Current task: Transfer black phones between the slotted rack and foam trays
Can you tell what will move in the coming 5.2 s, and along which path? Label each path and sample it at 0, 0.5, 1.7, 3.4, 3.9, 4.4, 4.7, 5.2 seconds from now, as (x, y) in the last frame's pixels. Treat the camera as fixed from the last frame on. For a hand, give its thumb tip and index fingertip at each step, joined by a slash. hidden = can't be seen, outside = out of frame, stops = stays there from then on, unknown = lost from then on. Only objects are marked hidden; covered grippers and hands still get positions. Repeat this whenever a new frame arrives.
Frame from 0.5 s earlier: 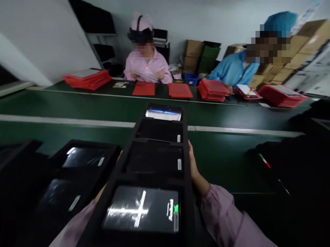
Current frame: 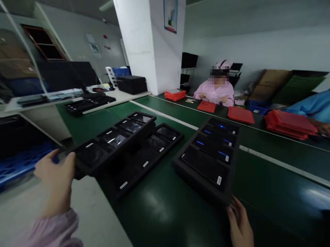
black foam tray: hidden (105, 143) outside outside stops
black Blackview phone: (91, 154) (83, 160) (152, 229) (186, 215) (187, 236) (187, 229) (185, 223) (182, 226)
black Blackview phone: (113, 139) (104, 143) outside hidden (196, 227) (196, 221) (194, 220) (192, 223)
black Blackview phone: (129, 126) (118, 131) outside hidden outside (206, 241) (196, 227) (194, 230)
black Blackview phone: (141, 118) (128, 123) outside outside outside outside outside outside
right hand: (228, 202)/(229, 195) outside/(188, 228) outside unknown

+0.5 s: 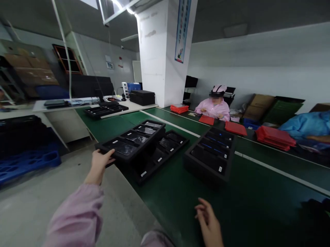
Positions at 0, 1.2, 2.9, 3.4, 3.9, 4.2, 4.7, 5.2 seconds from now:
black foam tray: (134, 139) (218, 226) (209, 215) stops
black Blackview phone: (122, 148) (176, 193) (198, 186) (199, 202) (198, 199) (196, 195) (194, 197) (194, 199)
black Blackview phone: (136, 137) (200, 212) hidden (206, 190) (205, 189) (204, 189) stops
black Blackview phone: (145, 130) (233, 239) hidden (225, 223) (212, 205) (205, 195) stops
black Blackview phone: (153, 125) outside outside outside outside outside outside outside
left hand: (114, 146)/(108, 144) (161, 187)/(162, 185) (203, 160)/(201, 179) (207, 178)/(207, 184) (205, 181)/(209, 184) (204, 182)/(209, 189) stops
right hand: (198, 208)/(198, 202) (265, 243)/(275, 246) unknown

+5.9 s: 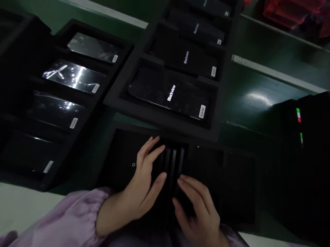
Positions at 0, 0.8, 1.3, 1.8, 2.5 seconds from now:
black Blackview phone: (165, 182) (161, 173) (163, 172) (158, 177) (156, 178)
black Blackview phone: (170, 182) (166, 173) (169, 171) (165, 177) (162, 177)
black Blackview phone: (174, 182) (172, 173) (174, 171) (171, 177) (168, 177)
black Blackview phone: (179, 182) (178, 173) (180, 172) (178, 177) (174, 176)
left hand: (162, 167)/(166, 142) (157, 169)/(160, 151) (165, 169)/(162, 152) (152, 201)/(162, 200) (153, 203)/(165, 179)
right hand: (180, 193)/(177, 178) (178, 195)/(169, 186) (179, 193)/(169, 183) (180, 202)/(165, 186) (171, 210)/(164, 184)

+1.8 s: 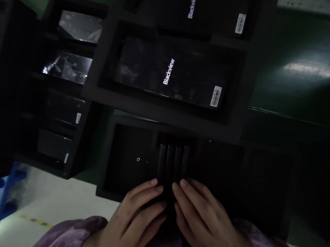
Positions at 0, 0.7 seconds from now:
black Blackview phone: (184, 177) (178, 187)
left hand: (153, 203)/(164, 203) (154, 205)/(164, 186)
right hand: (183, 210)/(168, 187) (172, 219)/(166, 187)

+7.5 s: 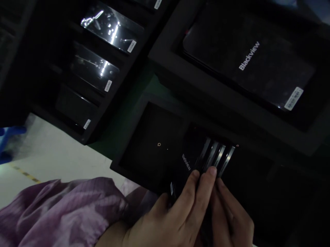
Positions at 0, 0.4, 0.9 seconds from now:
black Blackview phone: (207, 166) (209, 173) (215, 181)
black Blackview phone: (214, 169) (218, 178) (227, 186)
black Blackview phone: (223, 172) (226, 182) (235, 190)
left hand: (185, 214)/(208, 182) (190, 181)/(194, 145) (197, 171)/(192, 133)

